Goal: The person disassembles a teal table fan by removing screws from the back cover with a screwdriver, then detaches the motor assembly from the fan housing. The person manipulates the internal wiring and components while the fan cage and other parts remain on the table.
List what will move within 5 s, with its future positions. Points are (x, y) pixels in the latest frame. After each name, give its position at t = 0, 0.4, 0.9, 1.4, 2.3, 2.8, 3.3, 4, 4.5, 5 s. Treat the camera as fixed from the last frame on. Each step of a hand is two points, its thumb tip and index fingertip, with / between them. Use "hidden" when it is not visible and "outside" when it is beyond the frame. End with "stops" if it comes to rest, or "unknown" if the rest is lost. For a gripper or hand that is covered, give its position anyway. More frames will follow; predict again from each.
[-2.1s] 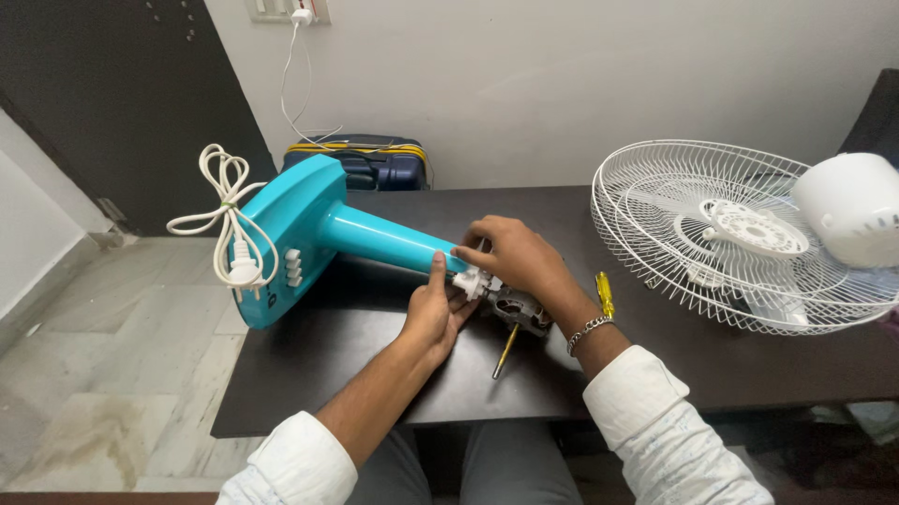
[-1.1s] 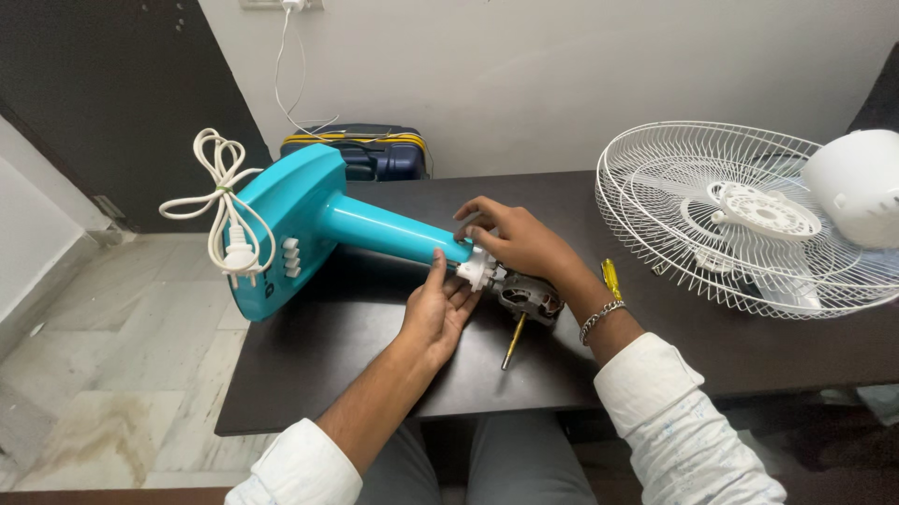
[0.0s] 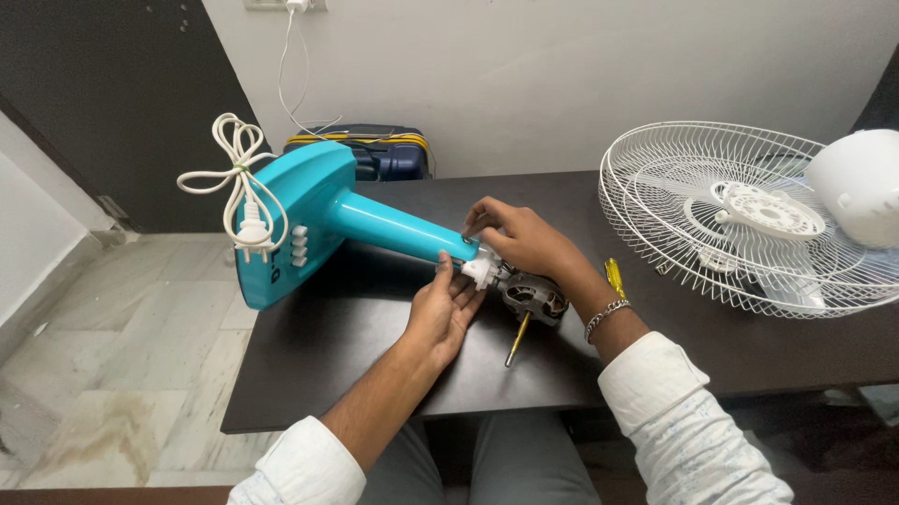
teal table fan body with motor and cord: (365, 220) (364, 220) (364, 220) (367, 216) (369, 216) (368, 214) (366, 213) (368, 219) (360, 217) (336, 124)
left hand: (441, 255)/(468, 265) (438, 255)/(467, 261) (438, 256)/(466, 264) (439, 250)/(468, 257) (437, 248)/(464, 264) (439, 249)/(466, 261) (443, 251)/(468, 255) (455, 238)/(471, 253) (463, 231)/(471, 250) (487, 197)/(510, 175)
right hand: (486, 231)/(473, 219) (489, 228)/(474, 221) (491, 223)/(475, 218) (496, 226)/(478, 220) (491, 222)/(478, 213) (488, 228)/(476, 217) (496, 212)/(489, 209) (539, 283)/(562, 263) (534, 291)/(551, 247) (545, 305)/(609, 221)

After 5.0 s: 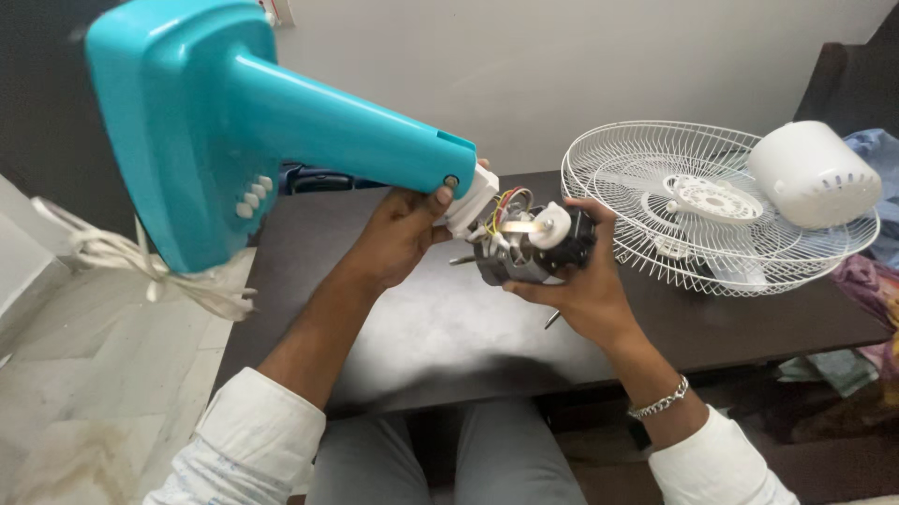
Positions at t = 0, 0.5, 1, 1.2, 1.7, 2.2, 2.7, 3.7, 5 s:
teal table fan body with motor and cord: (302, 122) (294, 177) (309, 223) (310, 227) (331, 254) (332, 253) (332, 253) (335, 247) (328, 243)
yellow screwdriver: (553, 317) (553, 317) (553, 317) (553, 317) (553, 317) (553, 317) (553, 317) (573, 299) (565, 259)
left hand: (449, 185)/(472, 165) (446, 216)/(465, 176) (407, 240)/(437, 186) (343, 229)/(419, 199) (392, 249)/(401, 251) (398, 254)/(407, 258) (395, 258)/(410, 264) (401, 262)/(424, 272) (426, 258)/(426, 239)
right hand: (511, 287)/(566, 205) (516, 296)/(584, 226) (516, 299)/(564, 243) (516, 301)/(560, 253) (531, 303)/(517, 310) (545, 298)/(505, 313) (532, 307)/(494, 313) (590, 302)/(581, 280) (522, 280)/(559, 252)

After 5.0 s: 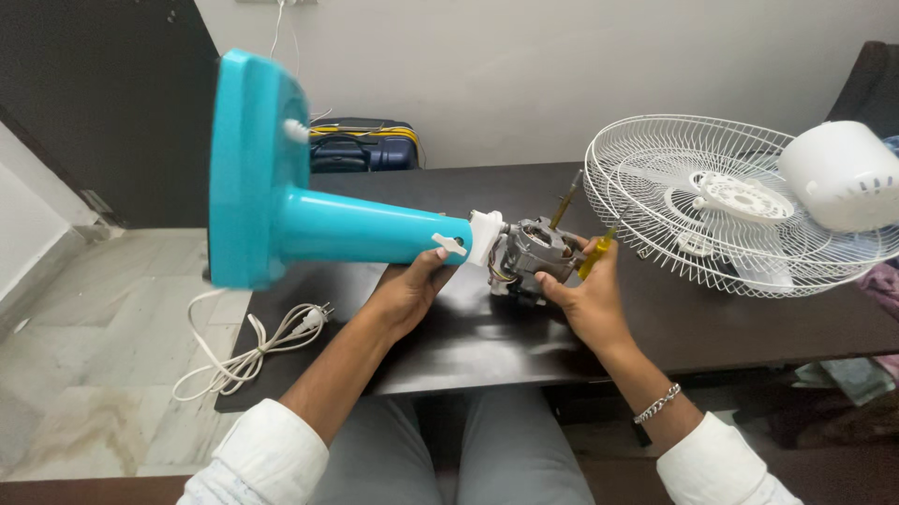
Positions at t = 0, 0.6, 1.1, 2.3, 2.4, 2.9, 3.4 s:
teal table fan body with motor and cord: (348, 227) (350, 228) (362, 236) stops
yellow screwdriver: (596, 252) (603, 248) (594, 242) (494, 187) (489, 188) (476, 188) (465, 196)
left hand: (446, 247)/(446, 228) (449, 241)/(452, 233) (448, 252)/(456, 252) (444, 260)/(451, 264) stops
right hand: (540, 273)/(580, 247) (541, 269)/(579, 247) (552, 262)/(570, 254) (487, 213)/(494, 207) (481, 214)/(491, 203) (481, 208)/(482, 152) (472, 204)/(471, 161)

